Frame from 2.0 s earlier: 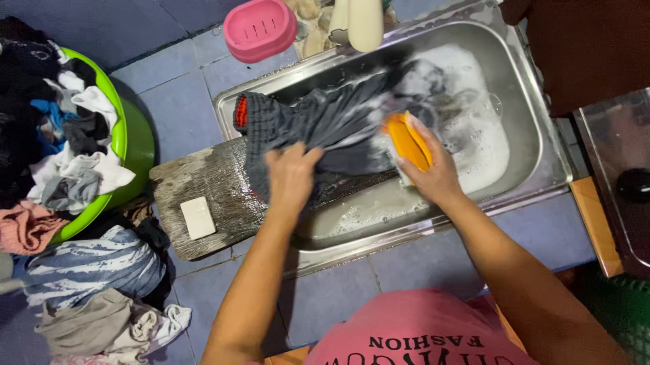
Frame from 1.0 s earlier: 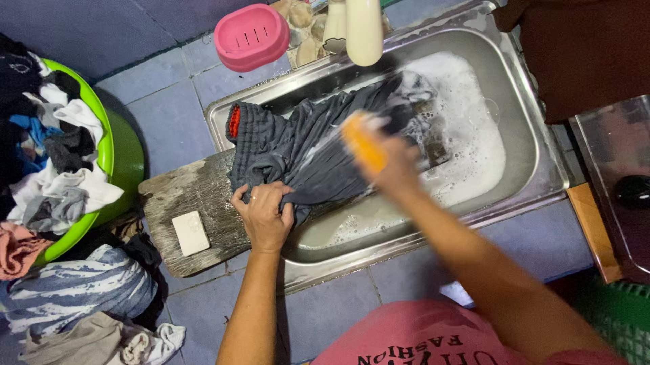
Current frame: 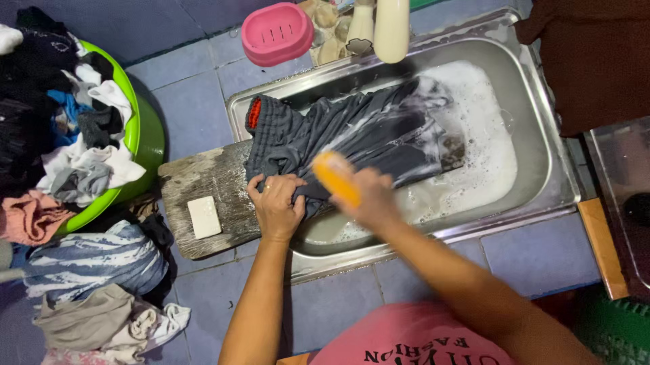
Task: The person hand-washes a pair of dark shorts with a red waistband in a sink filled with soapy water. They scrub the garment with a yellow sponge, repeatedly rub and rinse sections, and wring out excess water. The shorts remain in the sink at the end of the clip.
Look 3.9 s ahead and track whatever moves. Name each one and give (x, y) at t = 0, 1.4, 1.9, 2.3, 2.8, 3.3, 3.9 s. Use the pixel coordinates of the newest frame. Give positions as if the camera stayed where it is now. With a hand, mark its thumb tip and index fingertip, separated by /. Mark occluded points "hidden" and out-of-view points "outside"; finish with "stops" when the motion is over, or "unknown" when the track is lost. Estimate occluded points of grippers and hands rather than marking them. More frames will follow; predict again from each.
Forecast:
yellow-orange scrub brush: (336, 178) (410, 100) (435, 107) (395, 135) (375, 160) (361, 170) (420, 143)
right hand: (337, 201)/(348, 173) (398, 117)/(414, 84) (415, 121)/(438, 88) (385, 151)/(401, 136) (367, 178)/(381, 147) (356, 190)/(377, 173) (402, 163)/(434, 139)

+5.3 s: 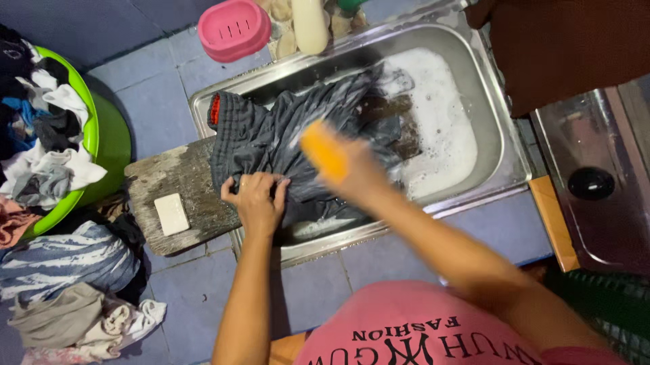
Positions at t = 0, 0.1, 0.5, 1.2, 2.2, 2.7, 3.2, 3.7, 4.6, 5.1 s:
dark gray shorts with red waistband: (300, 147) (300, 142) (297, 143) (294, 138) (300, 141) (297, 139) (296, 136) (290, 134) (289, 141) (299, 141)
yellow-orange scrub brush: (324, 151) (300, 176) (354, 129) (311, 167) (378, 124) (374, 171) (310, 157) (306, 149) (306, 151) (431, 106)
left hand: (285, 180)/(279, 180) (282, 182)/(277, 182) (285, 180)/(279, 184) (284, 181)/(279, 184) (331, 139)/(321, 127) (309, 150)/(307, 143) (274, 177)/(269, 174) (272, 177)/(266, 176) (274, 177)/(269, 176) (284, 175)/(278, 176)
right hand: (324, 181)/(328, 130) (309, 195)/(311, 161) (347, 154)/(362, 128) (321, 181)/(334, 156) (376, 144)/(401, 110) (382, 190)/(385, 169) (317, 180)/(320, 139) (313, 172)/(321, 152) (315, 172)/(318, 140) (421, 118)/(451, 84)

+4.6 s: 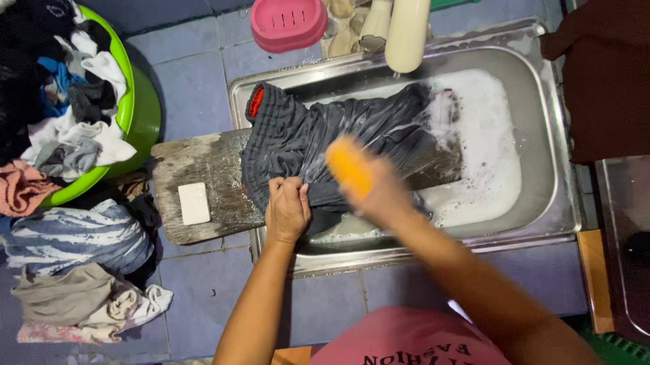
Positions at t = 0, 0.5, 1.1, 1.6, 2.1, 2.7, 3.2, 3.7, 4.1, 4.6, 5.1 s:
dark gray shorts with red waistband: (327, 150) (339, 152) (337, 162) (366, 166) (364, 173) (381, 198) (386, 202) (371, 184) (366, 184) (372, 188) (355, 189)
yellow-orange scrub brush: (349, 168) (482, 136) (487, 174) stops
left hand: (305, 185)/(300, 183) (317, 186)/(310, 186) (280, 188)/(237, 180) (366, 225)/(364, 201) (394, 260)/(386, 234) (354, 184)/(364, 177) (251, 220)/(276, 207) (295, 208)/(286, 187) (347, 213)/(336, 186) (342, 169)/(340, 161) (294, 128)/(297, 135)
right hand: (349, 187)/(357, 154) (465, 145)/(506, 116) (399, 221)/(398, 192) (382, 206)/(373, 189) (376, 204)/(370, 187) (436, 204)/(407, 196) (552, 162)/(493, 147) (415, 178)/(423, 156) (376, 252)/(361, 238) (364, 218)/(390, 186) (396, 186)/(402, 179)

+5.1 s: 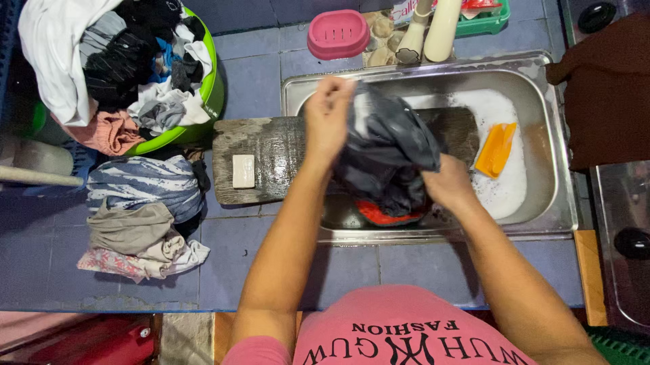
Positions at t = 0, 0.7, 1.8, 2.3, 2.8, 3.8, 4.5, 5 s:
dark gray shorts with red waistband: (386, 152) (406, 163) (377, 162) (380, 158) (381, 148) (381, 160) (383, 154) (393, 157)
left hand: (350, 85)/(351, 92) (336, 150)/(339, 145) (391, 176)/(373, 174) (326, 96)/(317, 118) (377, 161)/(363, 142) (387, 175)/(364, 176) (362, 148)/(353, 144) (365, 92)/(359, 95)
right hand: (419, 160)/(425, 159) (438, 168)/(434, 131) (396, 180)/(409, 175) (455, 122)/(475, 115) (376, 186)/(380, 169) (448, 176)/(439, 173) (434, 149)/(434, 134) (406, 199)/(392, 185)

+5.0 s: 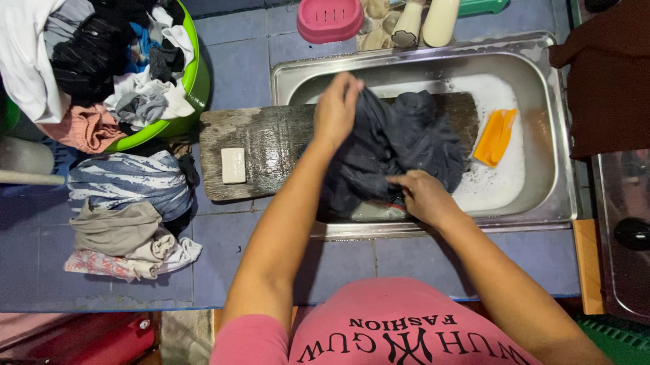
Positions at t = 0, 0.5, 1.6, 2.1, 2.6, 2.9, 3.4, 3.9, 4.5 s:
dark gray shorts with red waistband: (391, 150) (378, 144) (375, 145) (366, 148) (389, 145) (406, 142) (413, 145) (398, 143) (395, 153)
left hand: (360, 82)/(354, 85) (380, 138)/(377, 127) (387, 168)/(385, 151) (293, 99)/(296, 105) (361, 179)/(342, 116) (374, 172)/(351, 142) (419, 196)/(411, 171) (381, 213)/(380, 194) (412, 138)/(421, 90)
right hand: (405, 192)/(390, 179) (398, 175)/(402, 164) (464, 113)/(459, 115) (437, 164)/(449, 156) (413, 182)/(424, 181) (432, 153)/(435, 144) (381, 142)/(391, 130) (361, 164)/(361, 154) (422, 156)/(459, 142)

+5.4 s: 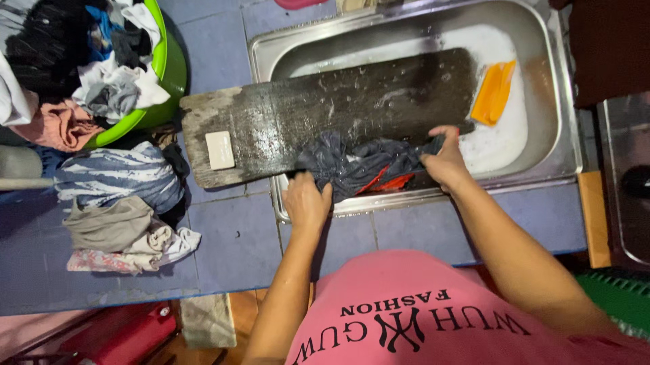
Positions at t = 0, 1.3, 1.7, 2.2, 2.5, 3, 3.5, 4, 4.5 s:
dark gray shorts with red waistband: (366, 167) (413, 147) (423, 128) (355, 136) (369, 143) (377, 141) (381, 143) (399, 168) (459, 186)
left hand: (331, 184)/(310, 173) (353, 170)/(340, 141) (357, 160)/(349, 149) (259, 107)/(257, 78) (291, 144)/(302, 131) (358, 165)/(351, 149) (358, 140)/(354, 132) (357, 178)/(350, 164) (415, 176)/(376, 187)
right hand: (422, 156)/(434, 130) (476, 127)/(441, 101) (486, 113)/(457, 81) (465, 130)/(465, 87) (464, 127)/(452, 101) (459, 98)/(459, 97) (477, 121)/(468, 96) (470, 150)/(483, 125) (548, 130)/(550, 96)

